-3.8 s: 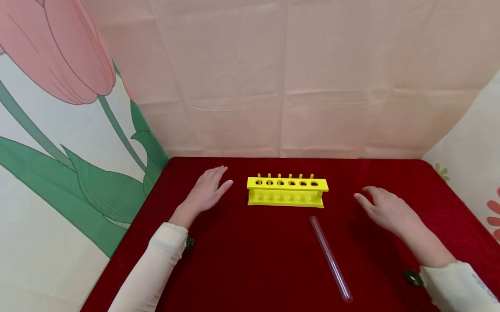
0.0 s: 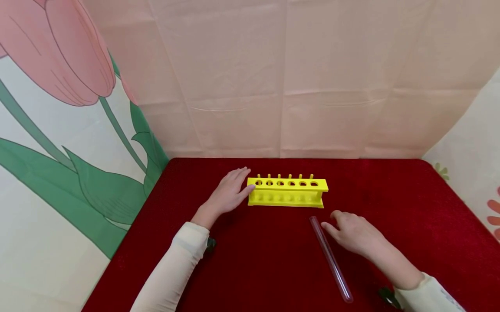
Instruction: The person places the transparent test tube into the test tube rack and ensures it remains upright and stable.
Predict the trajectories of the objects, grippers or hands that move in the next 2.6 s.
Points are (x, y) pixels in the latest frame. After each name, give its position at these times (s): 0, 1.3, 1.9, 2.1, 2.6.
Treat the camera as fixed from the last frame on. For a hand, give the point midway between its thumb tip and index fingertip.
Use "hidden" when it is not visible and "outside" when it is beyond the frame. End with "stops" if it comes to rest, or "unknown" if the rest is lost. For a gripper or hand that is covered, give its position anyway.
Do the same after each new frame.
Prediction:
right hand: (337, 225) (330, 238) (329, 240) stops

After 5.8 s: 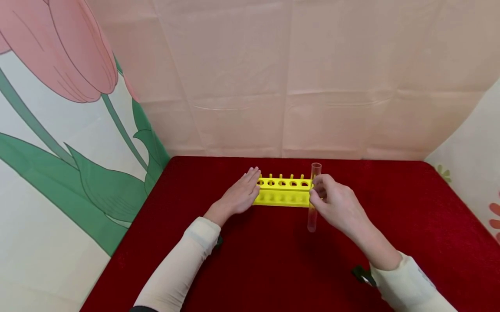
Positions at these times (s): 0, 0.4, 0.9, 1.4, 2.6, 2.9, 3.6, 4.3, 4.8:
transparent test tube: (314, 198) (311, 195) (308, 191) (304, 187) (296, 174) (294, 171) (288, 165) (280, 161) (274, 160)
right hand: (322, 189) (319, 186) (316, 182) (313, 178) (304, 167) (302, 165) (296, 159) (286, 155) (281, 154)

